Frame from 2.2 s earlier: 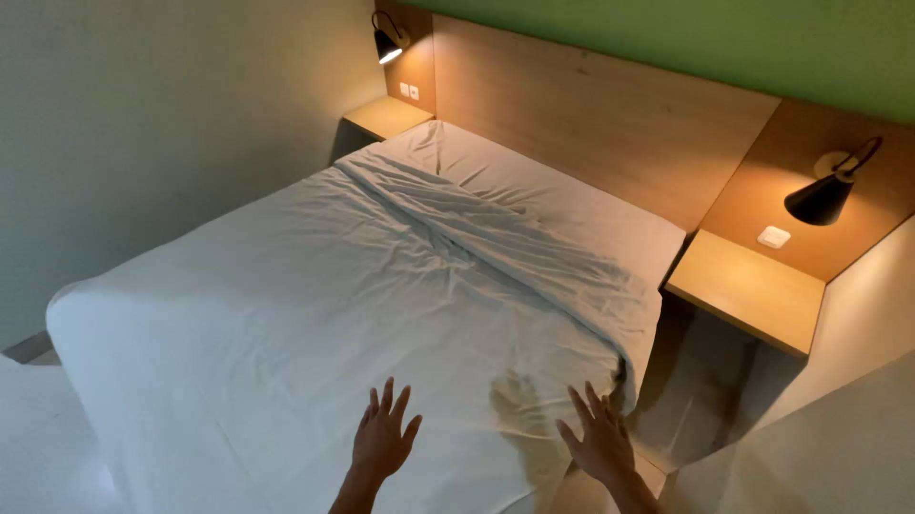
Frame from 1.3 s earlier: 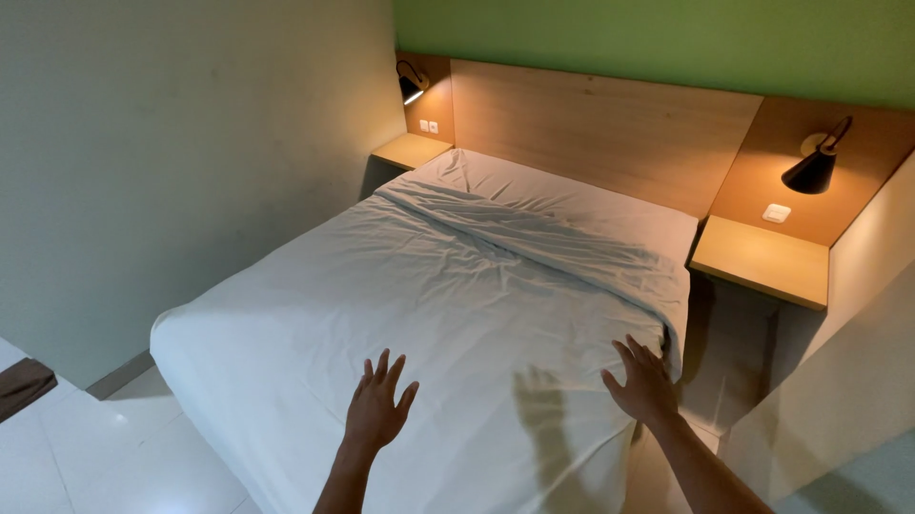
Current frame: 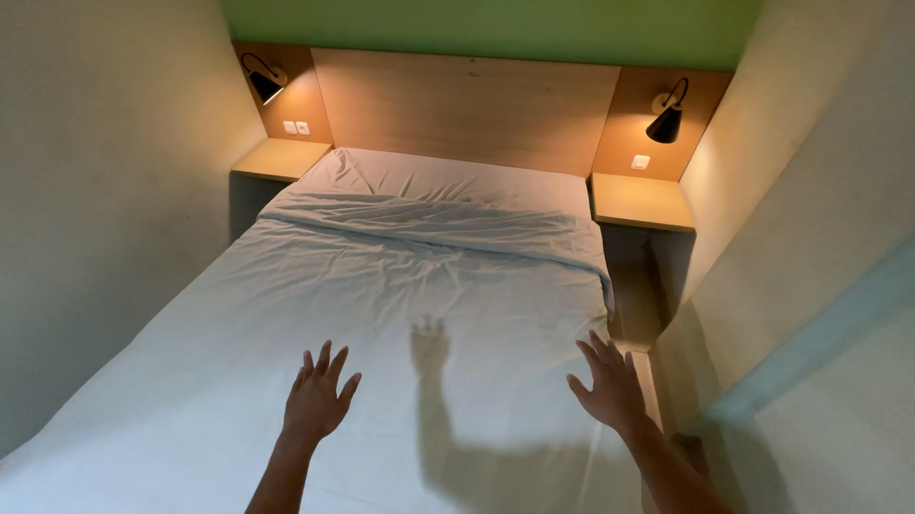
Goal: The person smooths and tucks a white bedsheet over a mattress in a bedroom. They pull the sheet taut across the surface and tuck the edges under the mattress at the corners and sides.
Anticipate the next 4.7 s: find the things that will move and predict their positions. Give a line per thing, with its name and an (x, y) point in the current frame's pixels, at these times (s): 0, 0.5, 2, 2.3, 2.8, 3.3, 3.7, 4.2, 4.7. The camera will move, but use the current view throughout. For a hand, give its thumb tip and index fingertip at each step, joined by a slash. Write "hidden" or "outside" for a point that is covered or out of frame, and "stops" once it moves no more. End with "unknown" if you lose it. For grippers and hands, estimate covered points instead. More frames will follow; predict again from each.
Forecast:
white bedsheet: (393, 321) (393, 321) (393, 321) (393, 321) (360, 344) (374, 338) (380, 320) (368, 337) (366, 348)
left hand: (358, 377)/(343, 348) (345, 395)/(335, 364) outside/(363, 503) outside/(358, 476) outside/(342, 483) outside/(342, 499) outside/(348, 501) outside outside
right hand: (570, 378)/(581, 342) (564, 403)/(578, 364) outside/(480, 504) (452, 503)/(465, 461) (434, 513)/(448, 473) outside/(450, 475) outside outside outside

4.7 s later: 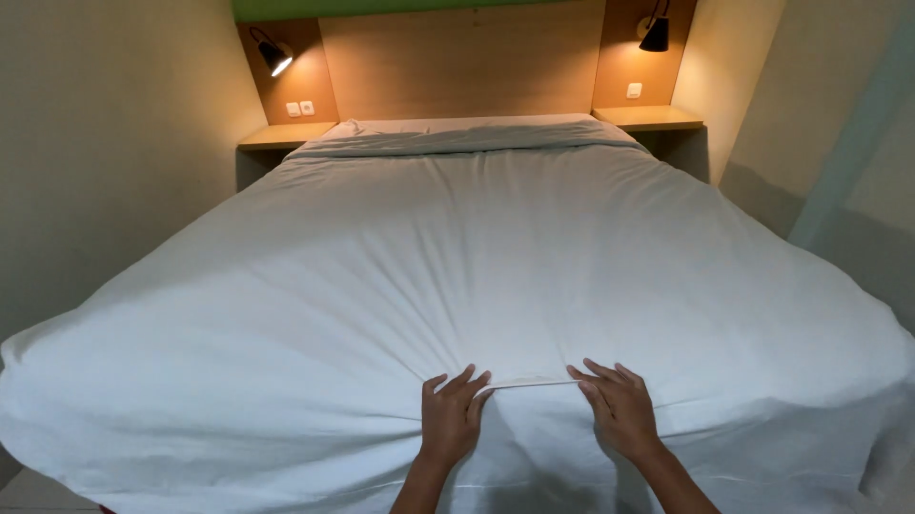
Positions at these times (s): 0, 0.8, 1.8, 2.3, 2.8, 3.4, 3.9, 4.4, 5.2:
white bedsheet: (475, 228) (462, 224) (450, 219) (447, 230) (453, 232) (462, 235) (465, 239) (473, 234) (490, 220)
left hand: (486, 392)/(487, 376) (482, 391)/(485, 376) (390, 388)/(392, 351) (390, 381)/(393, 368) (393, 379)/(398, 365) (397, 379)/(401, 366) (396, 378)/(402, 366) (553, 413)/(533, 360) (558, 388)/(576, 359)
right hand: (583, 382)/(571, 371) (573, 378)/(565, 373) (458, 395)/(453, 350) (466, 385)/(453, 358) (465, 394)/(457, 354) (578, 389)/(568, 356) (586, 379)/(576, 361) (584, 385)/(574, 366) (646, 382)/(640, 343)

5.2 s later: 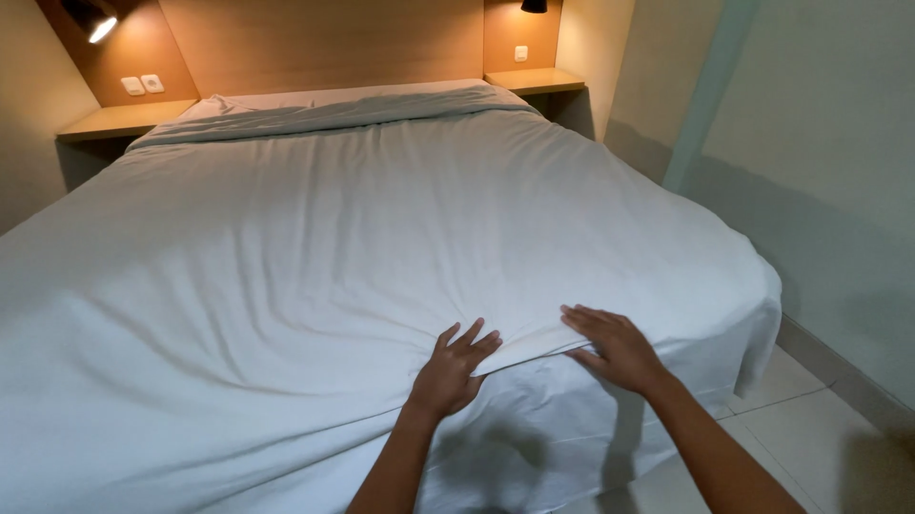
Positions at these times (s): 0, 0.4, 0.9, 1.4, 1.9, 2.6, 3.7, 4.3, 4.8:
white bedsheet: (379, 207) (371, 207) (373, 214) (379, 210) (392, 197) (430, 181) (475, 182) (478, 191) (519, 180)
left hand: (485, 376)/(499, 343) (482, 372)/(500, 340) (487, 375)/(498, 348) (487, 385)/(497, 352) (504, 380)/(495, 343) (661, 366)/(630, 297) (703, 349)/(670, 309) (697, 369)/(699, 350) (753, 331)/(728, 277)
right hand: (569, 354)/(560, 315) (581, 339)/(568, 319) (591, 339)/(580, 329) (588, 351)/(575, 332) (576, 357)/(567, 339) (682, 355)/(679, 297) (712, 330)/(687, 290) (739, 364)/(725, 330) (759, 322)/(754, 277)

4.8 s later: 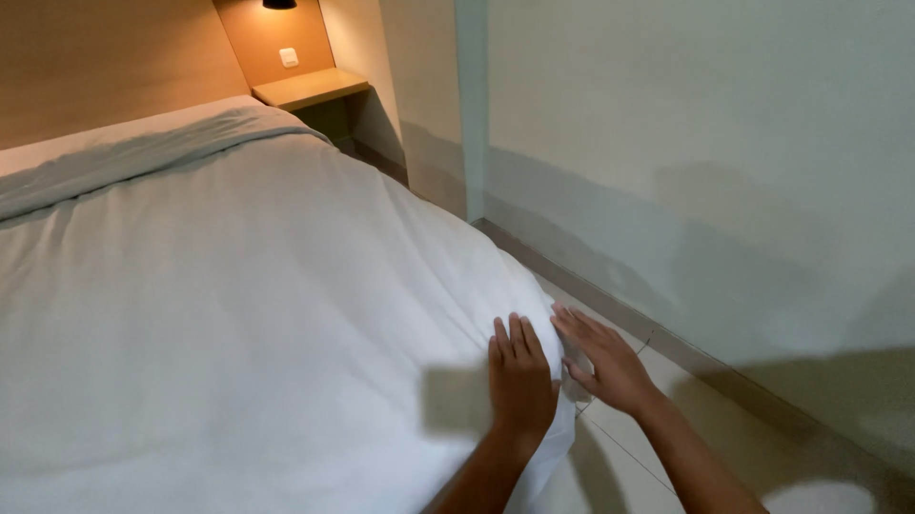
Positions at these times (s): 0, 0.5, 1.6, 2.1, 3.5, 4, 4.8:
white bedsheet: (200, 264) (273, 239) (176, 278) (80, 330) outside outside outside
left hand: (559, 384)/(524, 322) (559, 337)/(547, 305) (450, 471)/(441, 398) (369, 469)/(373, 450) outside outside outside
right hand: (567, 367)/(553, 316) (582, 336)/(542, 299) (495, 451)/(478, 379) (405, 460)/(394, 431) (258, 509)/(261, 419) outside/(254, 423) outside/(258, 423)

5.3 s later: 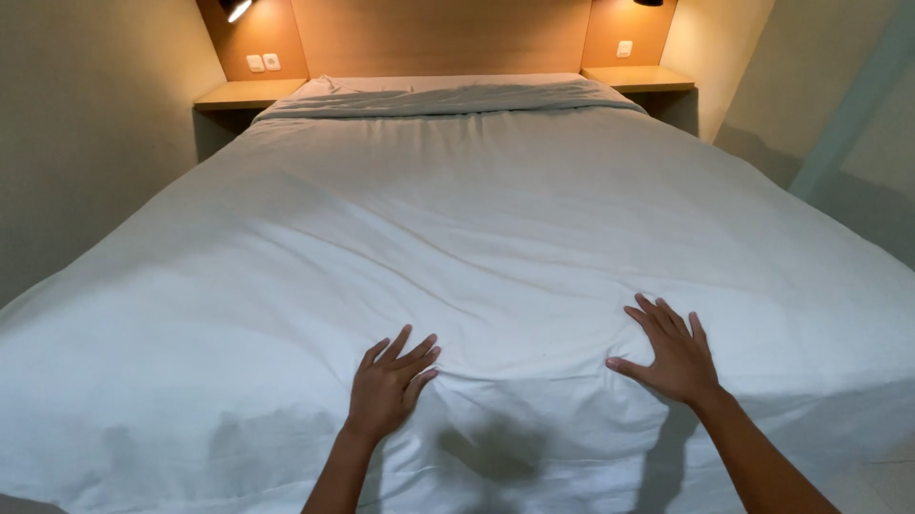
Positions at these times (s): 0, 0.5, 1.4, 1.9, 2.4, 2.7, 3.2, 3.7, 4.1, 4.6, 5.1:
white bedsheet: (450, 191) (452, 198) (450, 198) (429, 196) (420, 192) (426, 191) (422, 202) (424, 195) (431, 201) (376, 204) (331, 201)
left hand: (435, 372)/(438, 352) (432, 371)/(435, 362) (377, 378)/(381, 368) (360, 386)/(356, 352) (332, 381)/(332, 347) (331, 376)/(332, 347) (324, 376)/(328, 350) (333, 379)/(337, 359) (344, 380)/(344, 358) (278, 396)/(283, 371) (125, 402)/(118, 359)
right hand: (607, 367)/(632, 309) (503, 395)/(514, 324) (501, 394)/(520, 325) (498, 395)/(515, 323) (505, 396)/(519, 319) (466, 398)/(478, 318) (353, 389)/(351, 343) (383, 383)/(357, 346) (379, 387)/(367, 346) (311, 421)/(305, 352) (168, 407)/(163, 349)

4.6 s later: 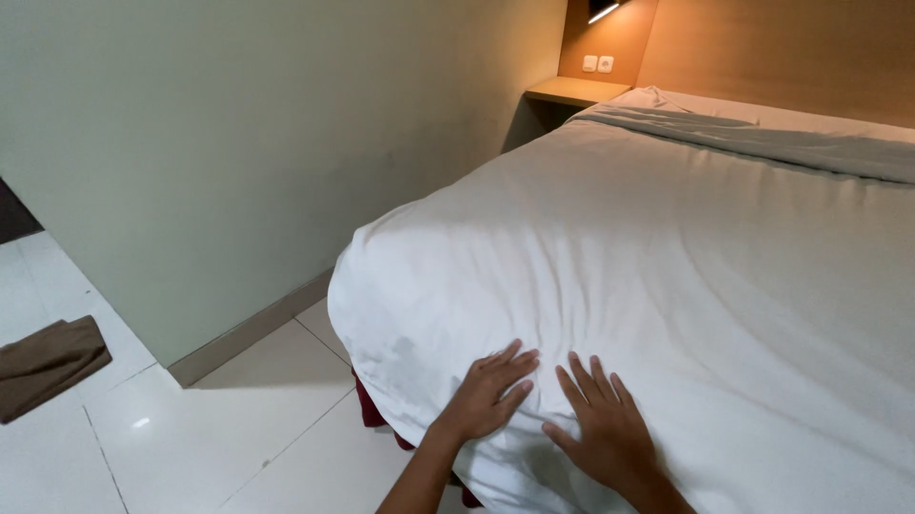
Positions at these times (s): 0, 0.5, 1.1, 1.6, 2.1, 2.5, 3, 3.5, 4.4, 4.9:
white bedsheet: (689, 243) (625, 223) (609, 225) (580, 207) (569, 190) (572, 188) (588, 194) (596, 205) (617, 201) (620, 202)
left hand: (530, 387)/(539, 366) (430, 331)/(437, 299) (405, 339)/(411, 325) (372, 273)/(359, 254) (408, 280)/(393, 273) (404, 282)/(401, 277) (375, 287)/(370, 280) (456, 258)/(444, 250) (464, 275)/(441, 253) (462, 274)/(443, 254)
right hand: (547, 425)/(565, 360) (453, 350)/(466, 305) (435, 366)/(434, 328) (393, 303)/(408, 257) (390, 306)/(408, 238) (397, 306)/(417, 243) (401, 306)/(403, 263) (477, 279)/(472, 254) (496, 270)/(512, 244) (496, 267)/(511, 241)

